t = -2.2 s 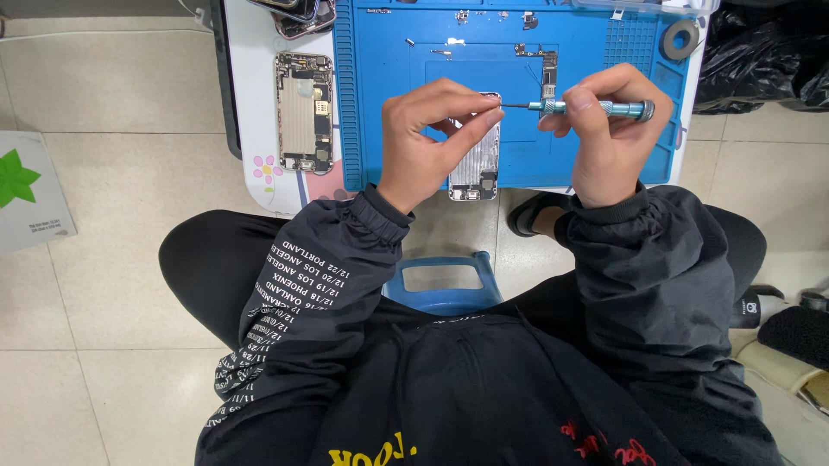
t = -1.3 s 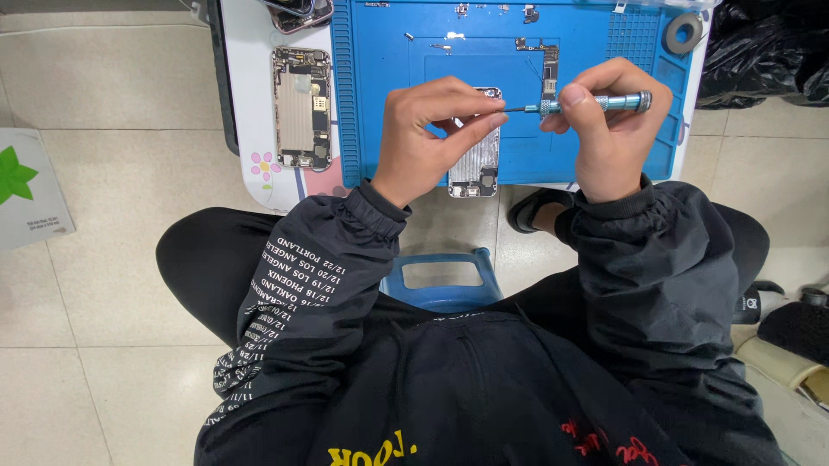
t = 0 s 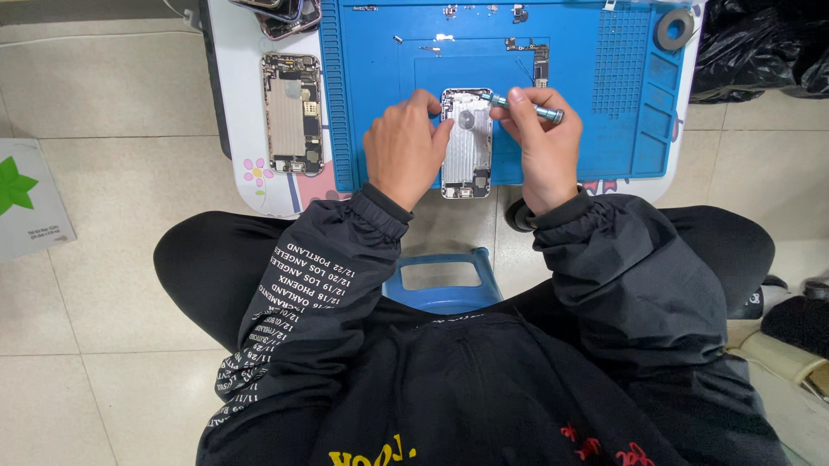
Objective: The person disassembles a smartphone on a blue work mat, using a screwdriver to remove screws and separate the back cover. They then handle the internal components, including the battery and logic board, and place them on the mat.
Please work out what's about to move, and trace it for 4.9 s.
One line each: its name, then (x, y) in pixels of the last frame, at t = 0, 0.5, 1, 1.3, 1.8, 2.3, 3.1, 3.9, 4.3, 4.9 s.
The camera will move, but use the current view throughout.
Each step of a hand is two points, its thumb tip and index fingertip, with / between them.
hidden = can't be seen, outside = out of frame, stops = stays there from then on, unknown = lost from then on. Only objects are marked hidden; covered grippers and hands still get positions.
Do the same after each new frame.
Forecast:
blue precision screwdriver: (518, 106) (517, 104) (501, 105) (514, 99) (559, 100) (535, 121) (534, 124) (532, 123) (531, 109) (518, 101)
left hand: (450, 122)/(434, 114) (446, 122)/(438, 116) (453, 122)/(445, 111) (458, 105)/(457, 92) (455, 92)/(480, 69) (462, 99)/(484, 98) (463, 102)/(482, 98) (464, 105)/(485, 96) (464, 103)/(481, 68) (452, 98)/(460, 57)
right hand: (513, 95)/(512, 100) (511, 92)/(508, 98) (497, 94)/(493, 98) (514, 87)/(508, 91) (587, 87)/(559, 93) (530, 111)/(536, 114) (525, 115)/(533, 116) (525, 117)/(533, 116) (522, 101)/(550, 108) (532, 108)/(549, 102)

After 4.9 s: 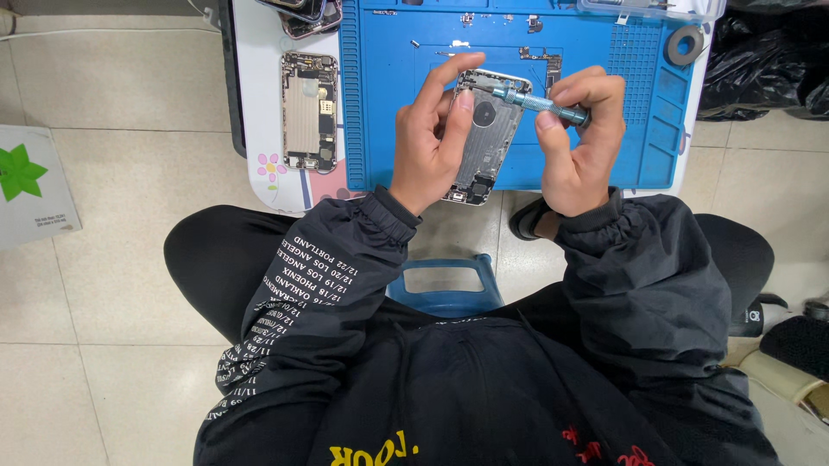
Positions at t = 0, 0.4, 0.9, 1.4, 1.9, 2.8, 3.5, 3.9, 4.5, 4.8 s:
blue precision screwdriver: (534, 104) (530, 104) (532, 112) (527, 114) (528, 113) (528, 116) stops
left hand: (469, 99)/(478, 59) (469, 102)/(475, 57) (468, 103)/(476, 60) (468, 105)/(477, 60) (467, 105)/(478, 63) (470, 107)/(480, 64) (470, 108)/(483, 68) stops
right hand: (548, 110)/(564, 106) (550, 107)/(561, 90) (549, 106)/(545, 105) (545, 112)/(543, 94) (544, 107)/(543, 93) (549, 105)/(531, 91) stops

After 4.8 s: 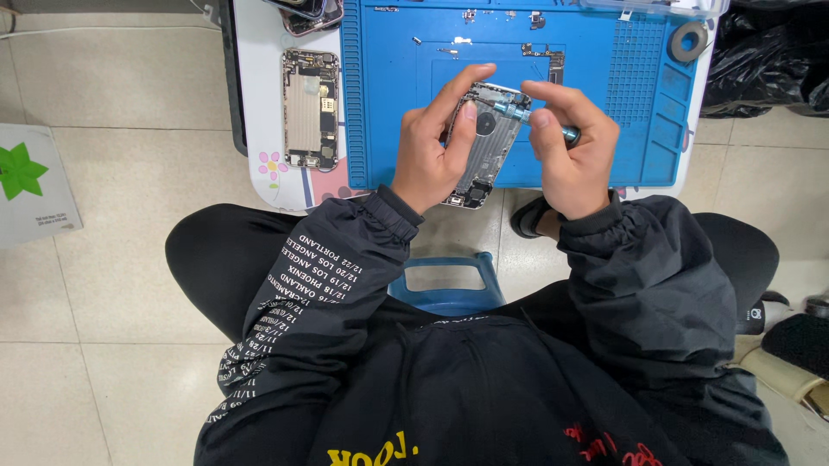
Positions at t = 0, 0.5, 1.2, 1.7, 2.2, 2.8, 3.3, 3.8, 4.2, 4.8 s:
blue precision screwdriver: (528, 118) (542, 112) (543, 117) (553, 95) (584, 63) (559, 100) (561, 94) (590, 103) (589, 119) (579, 112)
empty silver phone back housing: (484, 145) (492, 148) (492, 148) (487, 130) (472, 124) (505, 131) (509, 133) (515, 132) (508, 145) (509, 145)
left hand: (474, 108)/(490, 69) (479, 111)/(497, 71) (478, 109)/(494, 67) (469, 92)/(472, 40) (435, 78)/(449, 32) (477, 89)/(495, 54) (490, 91)/(512, 53) (481, 81)/(501, 51) (467, 96)/(486, 64) (458, 102)/(471, 70)
right hand: (540, 109)/(528, 87) (554, 104)/(543, 75) (547, 103)/(540, 75) (562, 94)/(553, 63) (591, 70)/(567, 76) (531, 93)/(539, 125) (529, 90)/(535, 119) (558, 74)/(552, 114) (552, 95)/(550, 136) (542, 101)/(543, 134)

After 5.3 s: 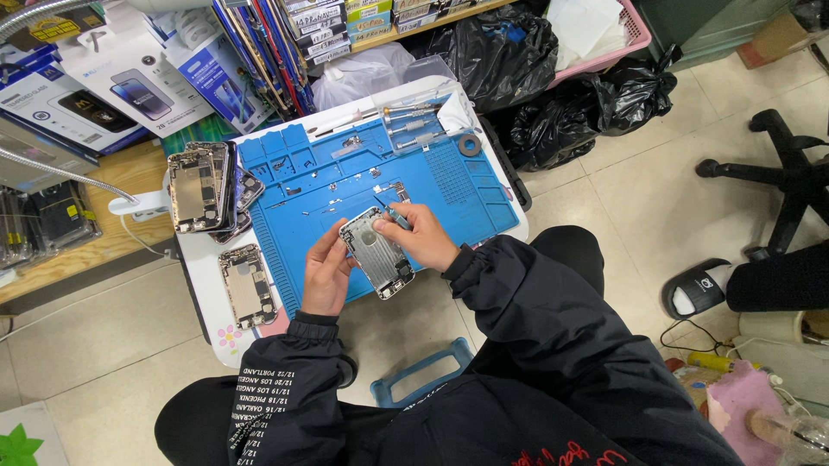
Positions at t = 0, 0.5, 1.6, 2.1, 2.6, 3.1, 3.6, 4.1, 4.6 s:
blue precision screwdriver: (399, 217) (394, 219) (394, 212) (395, 208) (396, 205) (394, 204) (388, 216) (385, 213) (404, 178)
empty silver phone back housing: (377, 252) (374, 254) (369, 246) (371, 243) (374, 239) (374, 238) (362, 245) (363, 240) (353, 248)
left hand: (342, 243)/(344, 220) (341, 244)/(343, 220) (336, 234)/(341, 211) (344, 240)/(344, 213) (348, 241)/(349, 216) (347, 239)/(352, 220) (354, 231)/(349, 219) (351, 220)/(359, 233) (347, 230)/(332, 253)
right hand: (377, 224)/(391, 241) (373, 223)/(387, 240) (374, 217)/(386, 231) (374, 213)/(390, 226) (374, 210)/(392, 221) (372, 210)/(389, 221) (368, 217)/(379, 231) (368, 218)/(379, 230) (404, 174)/(395, 186)

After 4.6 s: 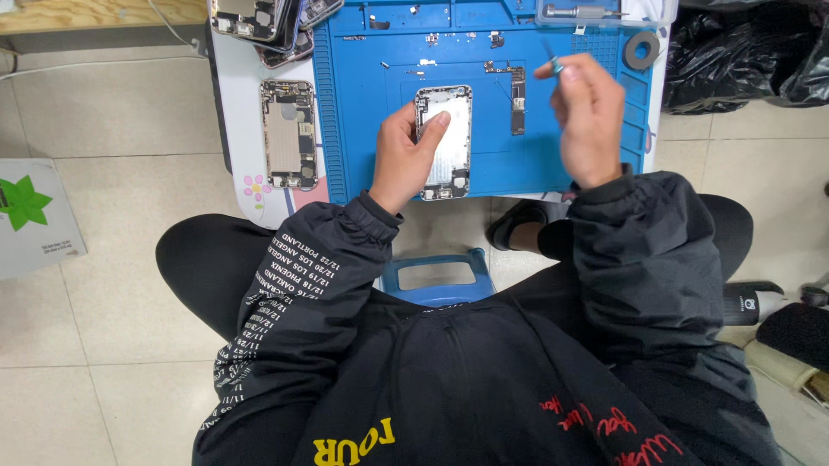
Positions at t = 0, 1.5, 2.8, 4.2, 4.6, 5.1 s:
blue precision screwdriver: (560, 71) hidden hidden (610, 117) stops
empty silver phone back housing: (444, 142) (420, 146) (417, 147) (410, 146) stops
L-shaped phone logic board: (518, 92) (518, 92) (518, 109) (462, 119) (457, 118) (468, 123)
left hand: (445, 115)/(415, 138) (422, 121)/(401, 92) (424, 125)/(408, 90) (469, 142)/(473, 132) (464, 138)/(460, 132) (471, 147)/(468, 132)
right hand: (567, 68)/(538, 78) (600, 67)/(598, 64) (516, 116)/(522, 94) (497, 113)/(492, 105) (492, 118)/(492, 124) (489, 121)/(494, 117)

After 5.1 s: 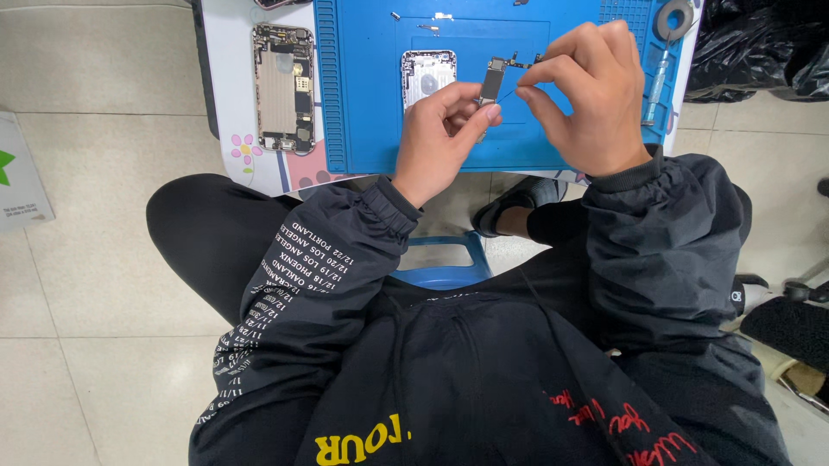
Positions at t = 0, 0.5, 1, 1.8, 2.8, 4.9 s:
L-shaped phone logic board: (492, 83) (490, 80) (505, 92) (534, 111) (544, 70) (541, 59)
left hand: (495, 110)/(490, 94) (495, 107)/(488, 93) (507, 116)/(517, 95) (511, 124)/(537, 123) (437, 92)/(430, 67) unknown
right hand: (518, 81)/(524, 76) (526, 74)/(531, 80) (513, 83)/(517, 86) (557, 83)/(548, 80) (541, 39)/(550, 32) (560, 19)/(567, 28)

